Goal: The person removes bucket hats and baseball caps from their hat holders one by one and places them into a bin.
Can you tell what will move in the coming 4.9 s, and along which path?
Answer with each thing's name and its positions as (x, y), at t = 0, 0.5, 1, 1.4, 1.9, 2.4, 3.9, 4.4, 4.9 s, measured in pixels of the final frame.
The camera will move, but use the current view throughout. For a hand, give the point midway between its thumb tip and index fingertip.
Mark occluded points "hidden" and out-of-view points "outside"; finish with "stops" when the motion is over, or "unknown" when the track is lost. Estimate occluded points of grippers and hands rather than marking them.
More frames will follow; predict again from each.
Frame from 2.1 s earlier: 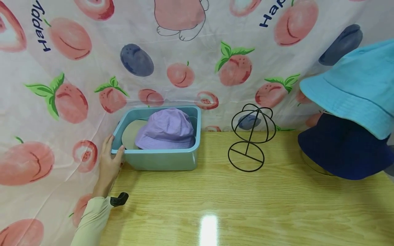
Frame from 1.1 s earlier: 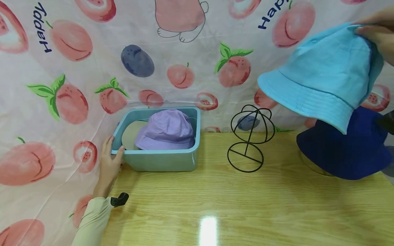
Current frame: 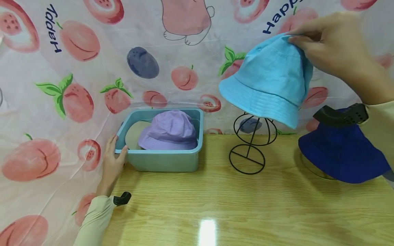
light blue bucket hat: (270, 80) (247, 81) (225, 88) (209, 93) (194, 101) (177, 113) (160, 120) (159, 129) (159, 129)
right hand: (293, 36) (263, 38) (234, 46) (215, 55) (198, 66) (176, 82) (163, 97) (161, 117) (159, 117)

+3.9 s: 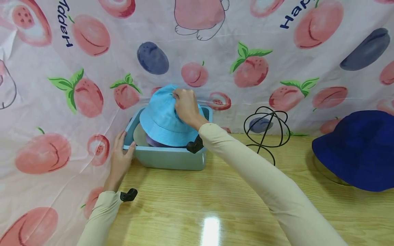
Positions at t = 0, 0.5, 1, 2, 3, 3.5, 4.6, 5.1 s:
light blue bucket hat: (169, 118) (167, 126) (167, 126) (171, 127) (174, 127) stops
right hand: (173, 94) (170, 115) (168, 115) (171, 113) (207, 106) (229, 105) (265, 108) (280, 110)

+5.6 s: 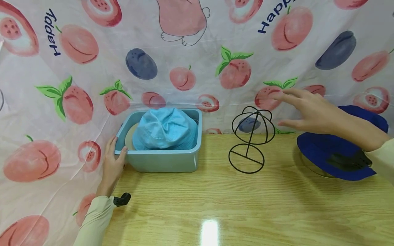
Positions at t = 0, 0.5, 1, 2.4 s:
right hand: (276, 112) (291, 114) (307, 111) (355, 114)

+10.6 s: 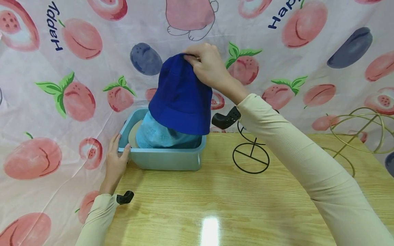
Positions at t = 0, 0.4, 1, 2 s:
dark blue bucket hat: (182, 96) (166, 107) (168, 127) (166, 123)
right hand: (183, 56) (164, 70) (161, 108) (168, 105)

